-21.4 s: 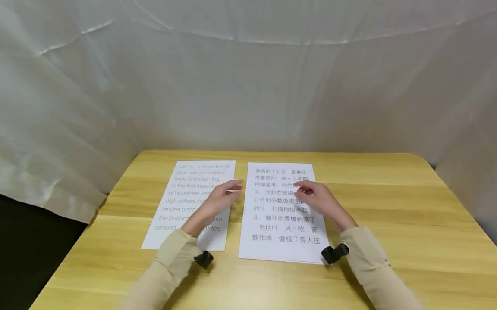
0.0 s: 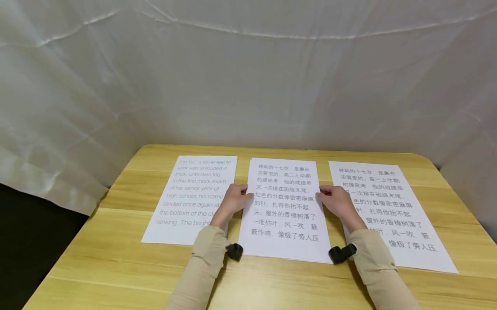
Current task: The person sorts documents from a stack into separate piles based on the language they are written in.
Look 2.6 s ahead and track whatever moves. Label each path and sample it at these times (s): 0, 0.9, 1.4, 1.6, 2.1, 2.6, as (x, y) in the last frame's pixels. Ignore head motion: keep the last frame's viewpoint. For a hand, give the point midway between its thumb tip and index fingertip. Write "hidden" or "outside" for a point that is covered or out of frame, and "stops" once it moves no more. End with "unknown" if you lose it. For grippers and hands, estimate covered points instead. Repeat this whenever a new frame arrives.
white sheet with Chinese text: (284, 206) (283, 203) (284, 196) (286, 195) (289, 195) (292, 196)
left hand: (252, 196) (250, 187) (247, 184) (248, 183) (250, 183) (253, 186)
right hand: (320, 189) (319, 187) (323, 185) (325, 183) (327, 182) (330, 181)

